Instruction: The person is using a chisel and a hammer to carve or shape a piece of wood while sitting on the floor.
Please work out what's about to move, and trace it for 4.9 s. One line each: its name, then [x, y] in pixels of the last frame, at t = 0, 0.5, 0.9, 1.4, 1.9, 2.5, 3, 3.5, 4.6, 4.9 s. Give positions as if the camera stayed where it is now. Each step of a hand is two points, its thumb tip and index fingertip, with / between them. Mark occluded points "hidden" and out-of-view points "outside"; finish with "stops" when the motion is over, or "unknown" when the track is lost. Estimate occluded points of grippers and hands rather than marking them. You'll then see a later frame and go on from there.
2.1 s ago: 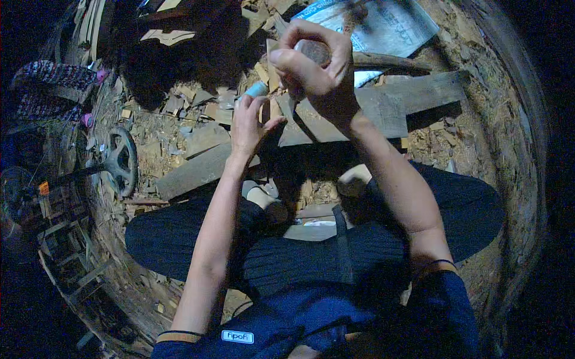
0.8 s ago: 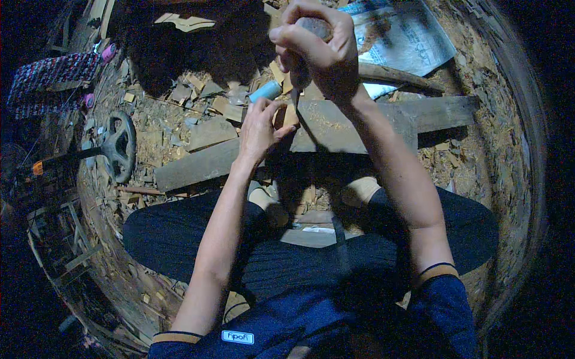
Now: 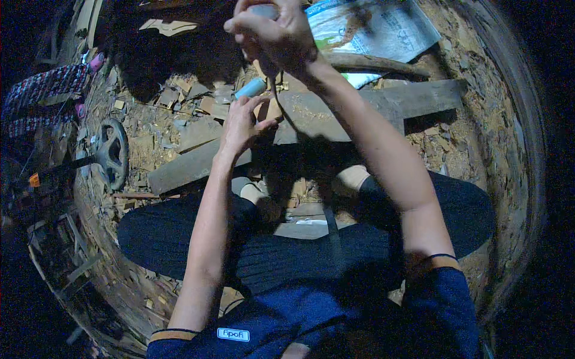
chisel with round wooden handle: [270, 63] [245, 62] [232, 61] [271, 59] [264, 64] [259, 62] [237, 58] [238, 55] hidden hidden
hammer with long wooden handle: [350, 62] [350, 62] [350, 62] [350, 62] [350, 62] [350, 62] [350, 62] [350, 62] [246, 3] [249, 11]
left hand: [268, 123]/[262, 100] [251, 107]/[237, 71] [248, 64]/[233, 41] [266, 122]/[259, 95] [266, 121]/[261, 97] [265, 120]/[260, 96] [240, 72]/[230, 45] [259, 28]/[249, 16] [259, 41]/[257, 35] [264, 32]/[265, 24]
right hand: [218, 28]/[230, 29] [191, 47]/[204, 40] [187, 54]/[200, 41] [236, 8]/[250, 22] [234, 18]/[249, 30] [228, 16]/[244, 28] [187, 49]/[196, 26] [305, 38]/[310, 25] [282, 18]/outside [293, 37]/outside

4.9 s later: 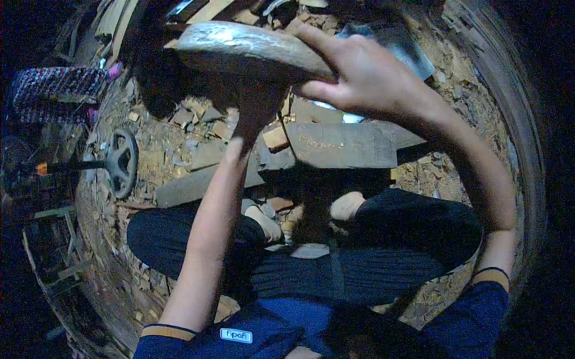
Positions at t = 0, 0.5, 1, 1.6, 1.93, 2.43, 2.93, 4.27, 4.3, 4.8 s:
chisel with round wooden handle: hidden [283, 83] [270, 86] [255, 91] [276, 94] [304, 75] [313, 102] [304, 92] stops
hammer with long wooden handle: [287, 56] [369, 61] [283, 67] [346, 90] [355, 93] stops
left hand: [285, 68]/[286, 60] [304, 69]/[304, 64] [300, 78]/[298, 70] [274, 72]/[275, 69] [297, 107]/[286, 93] [274, 145]/[271, 123] [279, 148]/[275, 126] [275, 152]/[273, 129] stops
right hand: [313, 77]/[304, 31] [327, 71]/[320, 37] [317, 87]/[309, 40] [337, 84]/[337, 60] [255, 77]/[250, 65] [280, 60]/[292, 65] [284, 91]/[296, 93] [279, 88]/[289, 89] stops

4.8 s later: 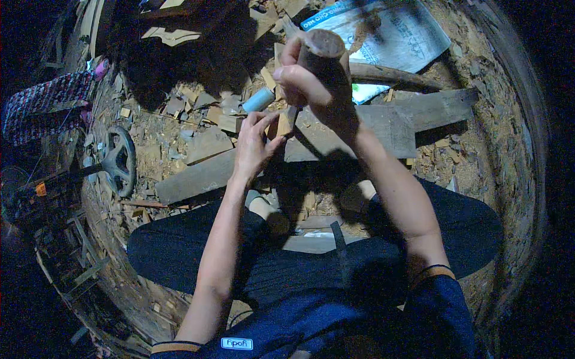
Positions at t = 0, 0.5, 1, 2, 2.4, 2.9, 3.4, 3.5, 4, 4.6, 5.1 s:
chisel with round wooden handle: [310, 77] [308, 78] [307, 77] [298, 82] [280, 92] [267, 91] [286, 97] [282, 97] [272, 102] [262, 106] [237, 87]
hammer with long wooden handle: [368, 73] [368, 73] [368, 73] [368, 73] [368, 73] [368, 73] [365, 70] [369, 53] [314, 74] [317, 86] [393, 88]
left hand: [280, 140]/[276, 112] [280, 139]/[276, 113] [279, 139]/[275, 113] [278, 139]/[275, 114] [276, 95]/[252, 34] [294, 66]/[279, 77] [313, 70]/[292, 82] [311, 71]/[294, 81] [307, 74]/[297, 81] [242, 72]/[242, 81] [247, 45]/[246, 57]
right hand: [274, 75]/[290, 76] [274, 75]/[291, 75] [273, 74]/[290, 74] [261, 81]/[279, 79] [247, 96]/[248, 75] [330, 75]/[327, 59] [370, 76]/[360, 54] [372, 64]/[367, 41] [346, 104]/[340, 29] [325, 110]/[326, 41] [322, 87]/[297, 34]

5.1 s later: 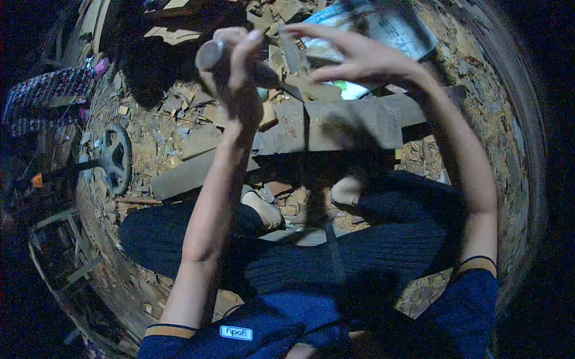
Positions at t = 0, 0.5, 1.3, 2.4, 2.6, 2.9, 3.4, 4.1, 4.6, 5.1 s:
chisel with round wooden handle: [247, 70] [329, 74] [338, 76] [336, 88] [336, 83] [343, 84] [336, 76] [322, 65] [304, 64] [300, 64]
small light wooden block: [267, 117] [272, 112] [290, 109] [280, 113] [280, 107] [283, 123] stops
left hand: [259, 35]/[257, 45] [282, 125]/[276, 92] [301, 115]/[297, 103] [281, 117]/[288, 104] [282, 114]/[285, 100] [287, 132]/[282, 104] [289, 131]/[279, 105] [283, 131]/[279, 108] stops
right hand: [322, 78]/[301, 31] [298, 73]/[304, 66] [308, 65]/[316, 63] [306, 81]/[319, 85] [305, 77]/[318, 82] [313, 75]/[324, 79] [307, 58]/[317, 61] [299, 45]/[305, 50] [277, 50]/[288, 55] [274, 47]/[284, 57]

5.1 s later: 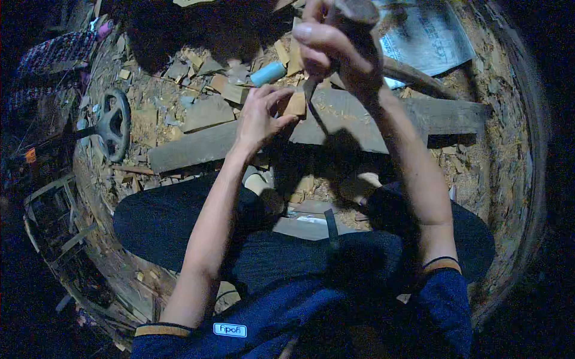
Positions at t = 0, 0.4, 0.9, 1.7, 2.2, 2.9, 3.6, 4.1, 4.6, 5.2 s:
chisel with round wooden handle: [330, 52] [333, 48] [337, 59] [335, 55] [316, 86] [347, 89] [359, 93] [352, 90] [344, 96] [315, 93]
left hand: [291, 118]/[290, 91] [295, 117]/[292, 90] [299, 99]/[284, 68] [358, 78]/[314, 13] [284, 123]/[282, 85] [289, 118]/[282, 87] [267, 129]/[286, 100] [288, 114]/[289, 103] [281, 116]/[279, 103] [282, 118]/[280, 104]
right hand: [298, 26]/[309, 38] [301, 22]/[313, 33] [330, 49]/[328, 56] [321, 44]/[322, 41] [303, 47]/[312, 71] [361, 32]/[355, 70] [360, 42]/[359, 77] [341, 39]/[341, 70] [324, 47]/[321, 74] [278, 52]/[287, 76]

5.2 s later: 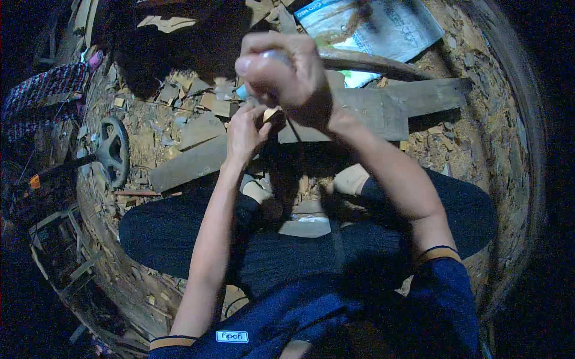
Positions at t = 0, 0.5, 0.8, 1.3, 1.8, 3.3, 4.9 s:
chisel with round wooden handle: [277, 85] [278, 82] [280, 80] [322, 87] [298, 70] [294, 74] [309, 69]
small light wooden block: [271, 117] [271, 115] [273, 112] [278, 109] [265, 120] [273, 98] [276, 106]
left hand: [266, 124]/[263, 111] [266, 124]/[263, 111] [267, 123]/[261, 113] [278, 125]/[264, 95] [260, 103]/[271, 107] [277, 109]/[266, 89] [290, 116]/[264, 89]
right hand: [240, 57]/[253, 77] [232, 60]/[248, 82] [242, 55]/[257, 77] [314, 40]/[314, 66] [261, 32]/[266, 48] [266, 21]/[277, 45] [282, 48]/[296, 52]

